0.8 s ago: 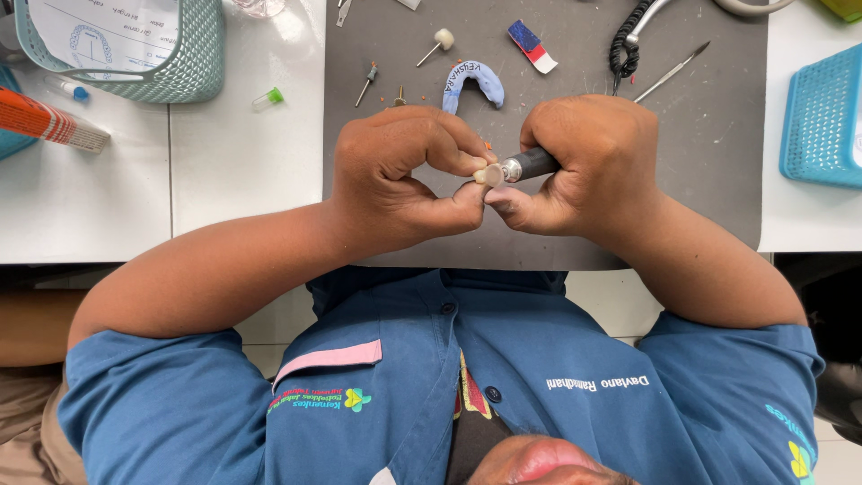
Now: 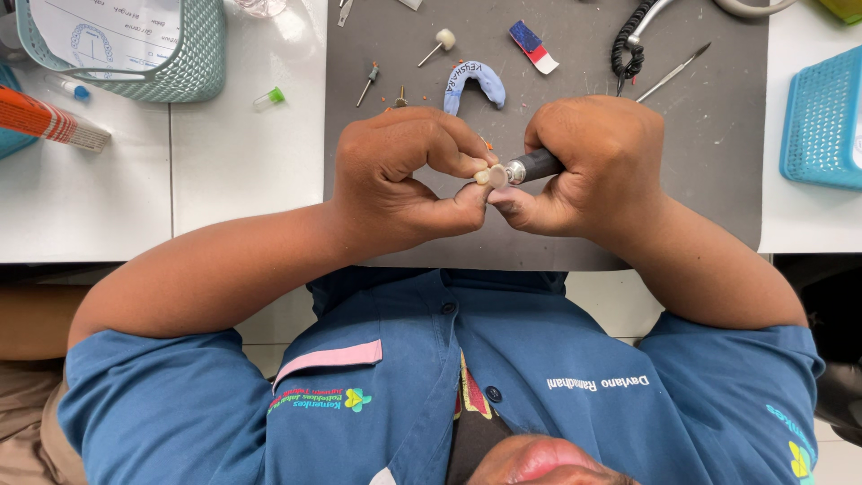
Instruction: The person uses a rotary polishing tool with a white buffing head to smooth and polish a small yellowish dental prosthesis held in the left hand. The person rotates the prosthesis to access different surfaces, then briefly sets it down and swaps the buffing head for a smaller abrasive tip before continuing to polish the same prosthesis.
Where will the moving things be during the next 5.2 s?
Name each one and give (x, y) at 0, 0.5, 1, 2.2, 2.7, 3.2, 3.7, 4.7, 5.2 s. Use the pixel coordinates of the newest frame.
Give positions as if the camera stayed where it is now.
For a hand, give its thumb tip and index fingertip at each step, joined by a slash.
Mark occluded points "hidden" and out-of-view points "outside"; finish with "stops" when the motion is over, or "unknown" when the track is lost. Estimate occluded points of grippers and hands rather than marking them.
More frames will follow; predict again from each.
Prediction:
small yellowish dental prosthesis: (485, 175) (486, 175) (488, 178) (489, 187) (490, 200) (501, 191) (499, 161) (510, 164) (499, 175)
black rotary polishing handpiece: (543, 163) (542, 164) (542, 169) (581, 183) (566, 217) (545, 207) (583, 188) (579, 204) (577, 211)
left hand: (482, 184)/(466, 177) (484, 181)/(464, 177) (484, 185)/(461, 179) (478, 191)/(485, 181) (479, 199)/(491, 197) (490, 185)/(493, 187) (494, 182)/(481, 163) (491, 174)/(507, 143) (488, 177)/(517, 98)
right hand: (481, 196)/(547, 161) (482, 199)/(548, 160) (481, 198)/(547, 163) (507, 205)/(535, 146) (504, 205)/(497, 168) (494, 197)/(503, 168) (514, 183)/(527, 148) (515, 183)/(532, 161) (515, 192)/(522, 164)

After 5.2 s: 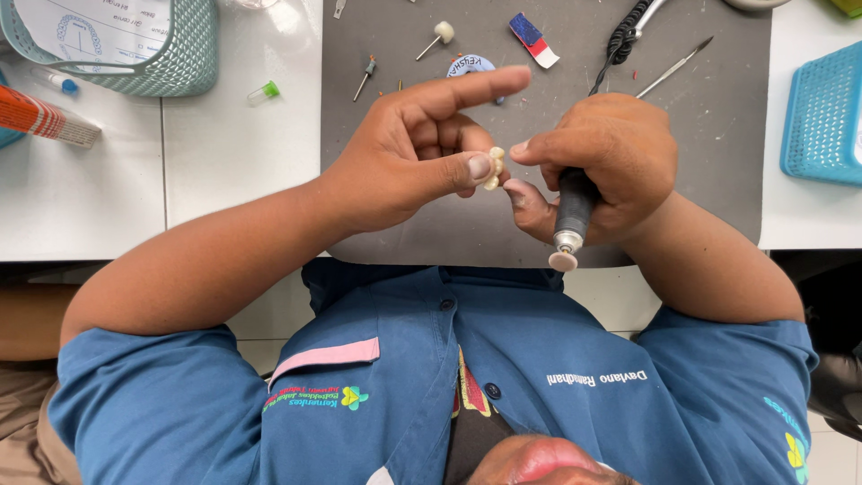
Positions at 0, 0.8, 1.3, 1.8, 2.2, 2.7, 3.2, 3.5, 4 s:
small yellowish dental prosthesis: (496, 167) (483, 208) (485, 206) (510, 149) (501, 172) (499, 182) stops
black rotary polishing handpiece: (575, 202) (552, 201) (552, 191) (579, 146) (576, 143) (557, 152) (547, 158) stops
left hand: (484, 168)/(513, 88) (480, 201)/(525, 88) (481, 197)/(526, 95) (500, 178)/(491, 135) (493, 180)/(485, 171) (483, 197)/(480, 183) stops
right hand: (512, 184)/(520, 155) (494, 217)/(500, 187) (503, 210)/(501, 188) (528, 156)/(530, 138) (507, 179)/(560, 140) (505, 178)/(562, 144) (501, 190)/(562, 152) stops

